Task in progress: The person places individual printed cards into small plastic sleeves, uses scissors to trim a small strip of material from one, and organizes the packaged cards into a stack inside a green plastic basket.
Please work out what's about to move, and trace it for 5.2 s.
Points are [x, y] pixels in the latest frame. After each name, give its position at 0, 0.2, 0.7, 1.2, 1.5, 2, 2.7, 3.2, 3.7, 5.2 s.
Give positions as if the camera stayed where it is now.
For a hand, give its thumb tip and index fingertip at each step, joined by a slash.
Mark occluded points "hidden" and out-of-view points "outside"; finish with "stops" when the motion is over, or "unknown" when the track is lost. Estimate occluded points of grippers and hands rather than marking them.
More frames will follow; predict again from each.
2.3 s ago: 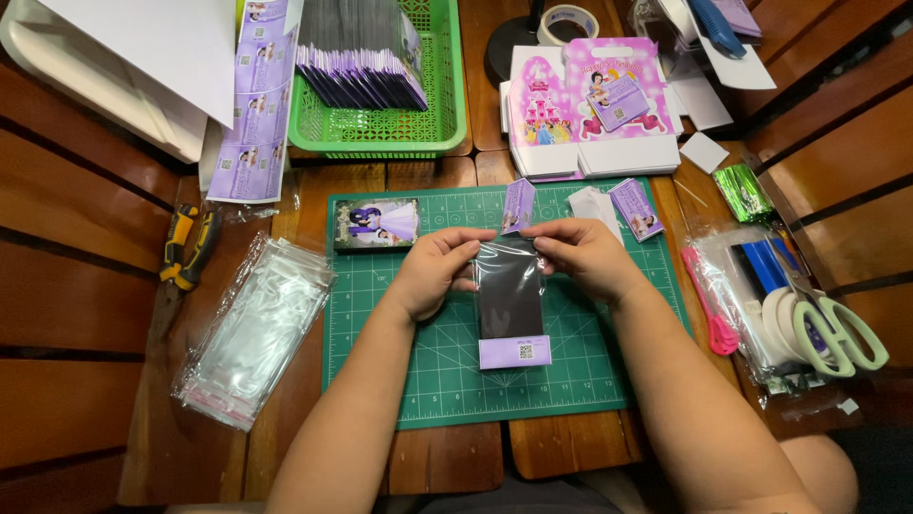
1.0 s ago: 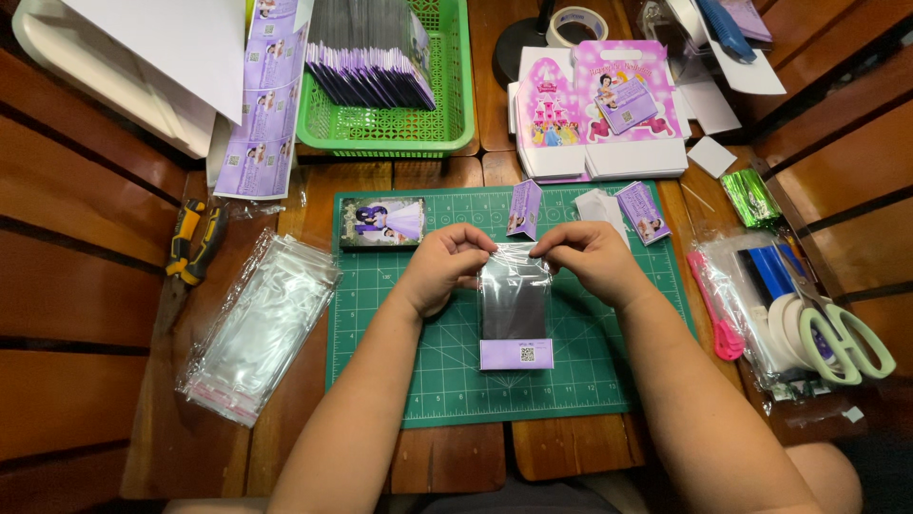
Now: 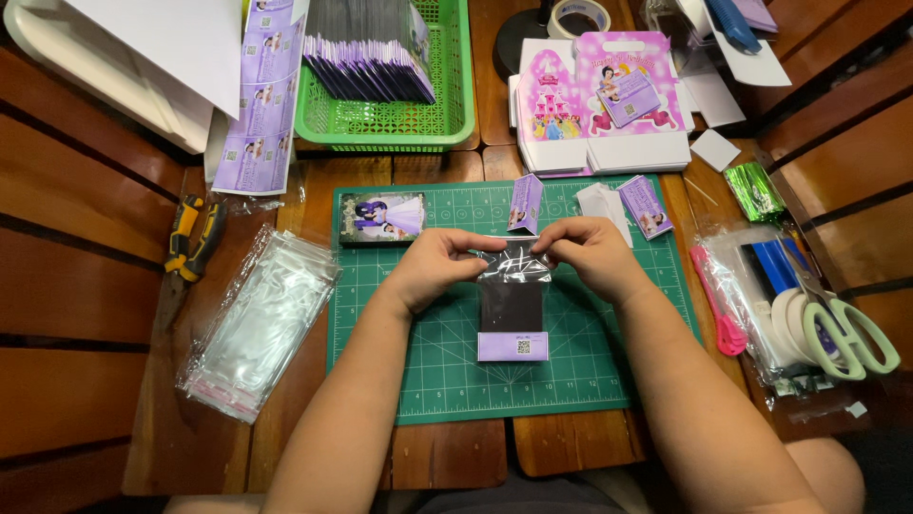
printed card in clear sleeve with purple header: [512, 303] [510, 299] [512, 293] [510, 284] [501, 285] [509, 284] [505, 284] [513, 274] [505, 279] [506, 259]
left hand: [488, 267]/[502, 240] [486, 268]/[501, 239] [485, 283]/[503, 235] [486, 271]/[503, 225] [503, 260]/[498, 226] [499, 260]/[503, 227] [486, 279]/[505, 226] [493, 274]/[492, 221] [494, 269]/[501, 229] [499, 219]/[499, 225]
right hand: [549, 252]/[538, 247] [551, 252]/[541, 251] [538, 259]/[541, 245] [529, 267]/[528, 245] [527, 269]/[528, 243] [538, 266]/[538, 240] [538, 266]/[537, 241] [526, 270]/[531, 232] [523, 281]/[525, 233] [574, 267]/[557, 258]

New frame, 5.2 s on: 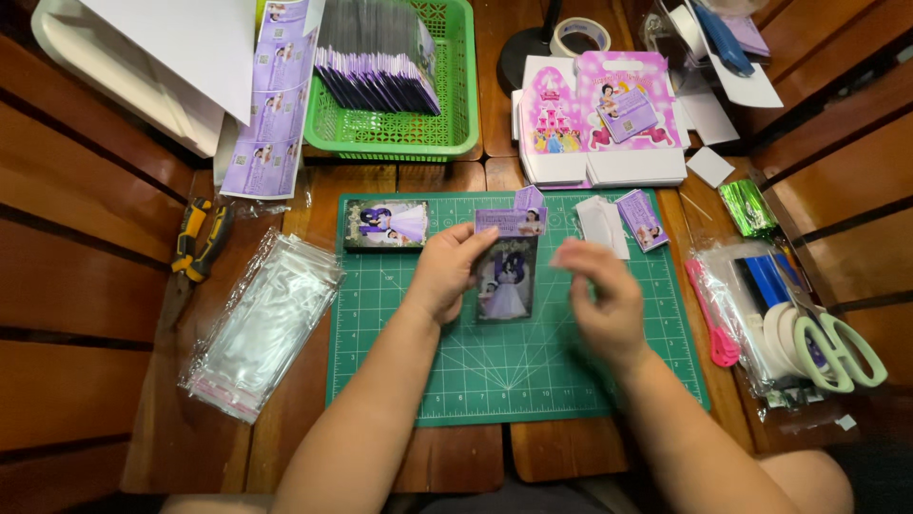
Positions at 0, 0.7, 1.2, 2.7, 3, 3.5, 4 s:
printed card in clear sleeve with purple header: [506, 267] [522, 242] [519, 246] [487, 239] [491, 242] [491, 242] [498, 250]
scissors with pale green handles: [822, 328] [822, 328] [822, 328] [659, 282] [624, 279] [617, 281] [602, 292]
left hand: [500, 228]/[501, 234] [467, 210]/[492, 208] [530, 257]/[526, 239] [492, 249]/[491, 233] [494, 250]/[497, 238] [495, 251]/[497, 239] [505, 255]/[500, 249]
right hand: [573, 276]/[556, 266] [540, 236]/[542, 225] [633, 242]/[641, 206] [652, 327]/[654, 267] [641, 315]/[625, 262] [638, 320]/[616, 264] [624, 311]/[609, 278]

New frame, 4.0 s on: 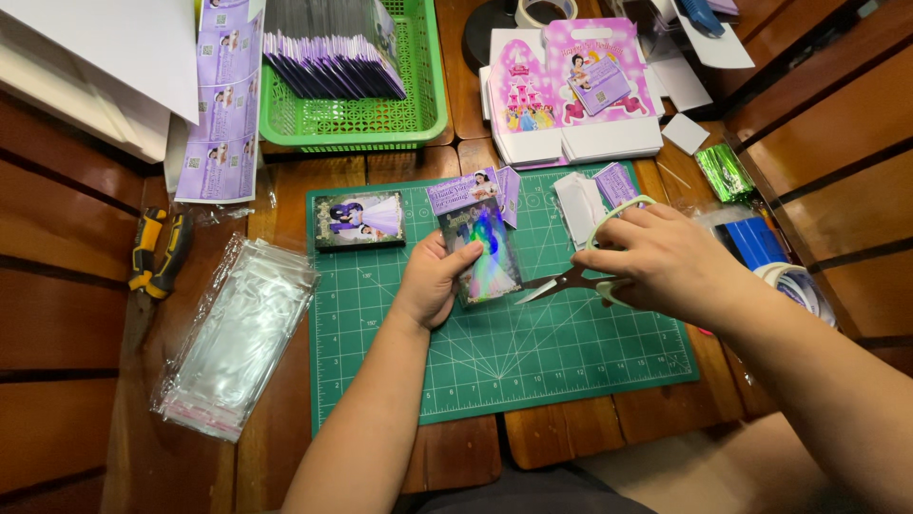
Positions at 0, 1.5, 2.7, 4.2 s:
printed card in clear sleeve with purple header: [475, 238] [476, 240] [481, 285] [482, 282]
scissors with pale green handles: [585, 274] [793, 270] [788, 276] [788, 276]
left hand: [483, 243]/[477, 237] [485, 248]/[481, 231] [490, 275]/[487, 242] [513, 338]/[488, 241]
right hand: [608, 290]/[591, 259] [782, 275]/[809, 253] [487, 235]/[485, 224] [505, 324]/[520, 282]

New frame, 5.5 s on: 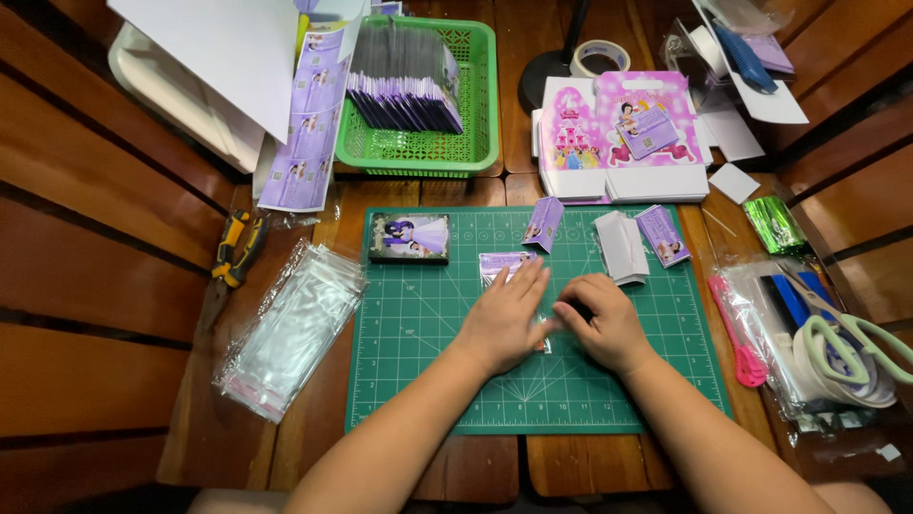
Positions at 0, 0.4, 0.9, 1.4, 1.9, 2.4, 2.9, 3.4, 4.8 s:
printed card in clear sleeve with purple header: [511, 300] [513, 298] [506, 300] [489, 277] stops
green plastic basket: [418, 100] [418, 100] [418, 100] [421, 102] [415, 98] [405, 80] [421, 100] [413, 111] [539, 383]
stack of packaged cards: [402, 79] [402, 79] [402, 79] [402, 79] [398, 76] [391, 62] [414, 79] [409, 87] [576, 354]
left hand: [565, 324]/[548, 271] [549, 326]/[546, 279] [562, 362]/[544, 278] [386, 169]/[376, 172] [380, 153]/[346, 162] [362, 118]/[318, 135] [387, 107]/[369, 143] [366, 141]/[376, 146] [429, 333]/[444, 339]
right hand: [556, 301]/[562, 304] [562, 298]/[563, 302] [508, 180]/[540, 161] [481, 127]/[495, 119] [469, 118]/[476, 102] [468, 92]/[474, 66] [474, 98]/[482, 92] [475, 61]/[476, 75] [665, 474]/[659, 425]

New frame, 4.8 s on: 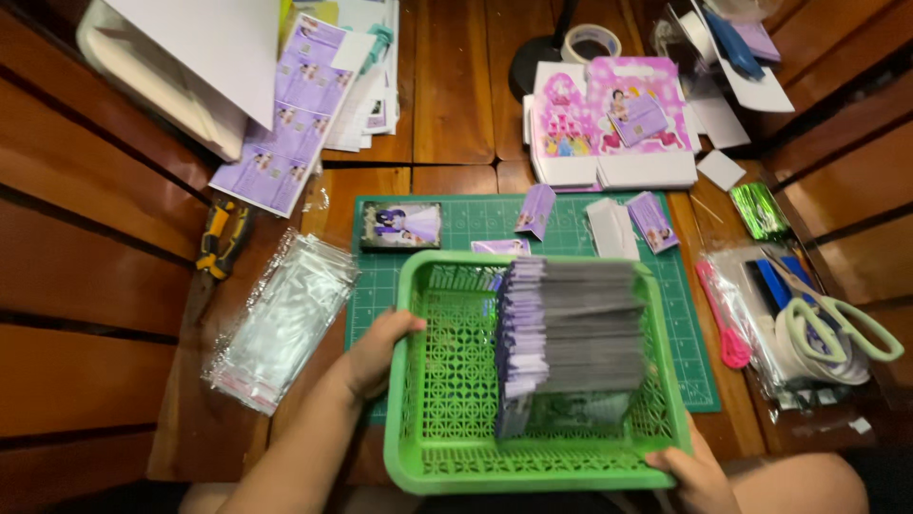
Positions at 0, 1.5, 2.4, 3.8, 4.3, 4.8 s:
printed card in clear sleeve with purple header: [499, 251] [525, 240] [571, 350] hidden hidden hidden
green plastic basket: [534, 371] [531, 366] [508, 339] stops
stack of packaged cards: [571, 343] [563, 339] [545, 298] [543, 309] stops
left hand: [425, 324]/[440, 330] [515, 255]/[509, 232] [527, 338]/[513, 339] [550, 350]/[470, 277] [519, 318]/[477, 285] [513, 309]/[476, 286]
right hand: [655, 455]/[649, 409] [644, 452]/[636, 407] [651, 370]/[645, 331] [586, 298]/[580, 266] [600, 315]/[599, 307] [591, 328]/[602, 336]

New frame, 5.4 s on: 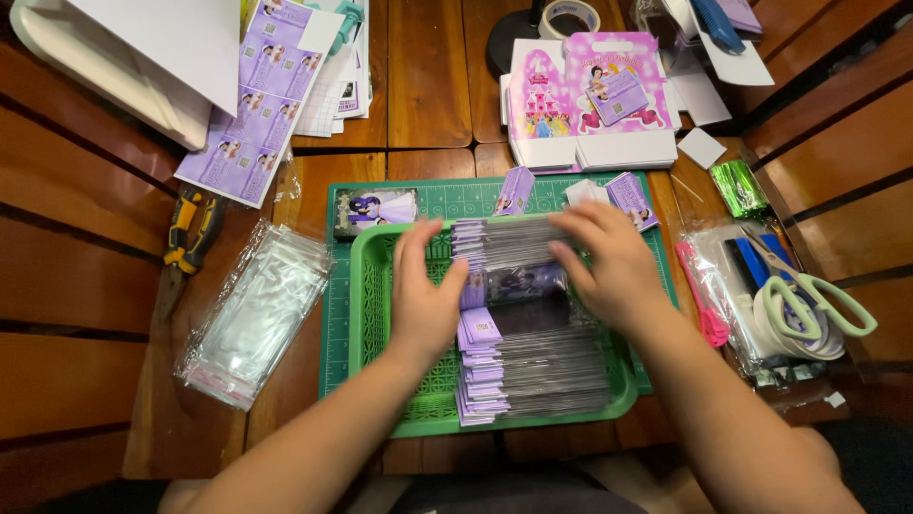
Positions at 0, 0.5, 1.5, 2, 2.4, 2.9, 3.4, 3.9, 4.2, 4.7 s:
left hand: [463, 263]/[440, 223] [480, 286]/[469, 254] [474, 219]/[465, 224] [474, 263]/[468, 258] [471, 253]/[469, 248] [473, 281]/[472, 266] [464, 283]/[457, 262] [484, 235]/[464, 238] [479, 241]/[468, 237] [473, 276]/[465, 275]
right hand: [554, 246]/[552, 222] [541, 290]/[529, 267] [557, 238]/[551, 221] [555, 236]/[554, 227] [550, 240]/[545, 239] [541, 269]/[538, 246] [544, 271]/[538, 259] [545, 269]/[539, 246] [557, 229]/[548, 227] [537, 251]/[544, 245]

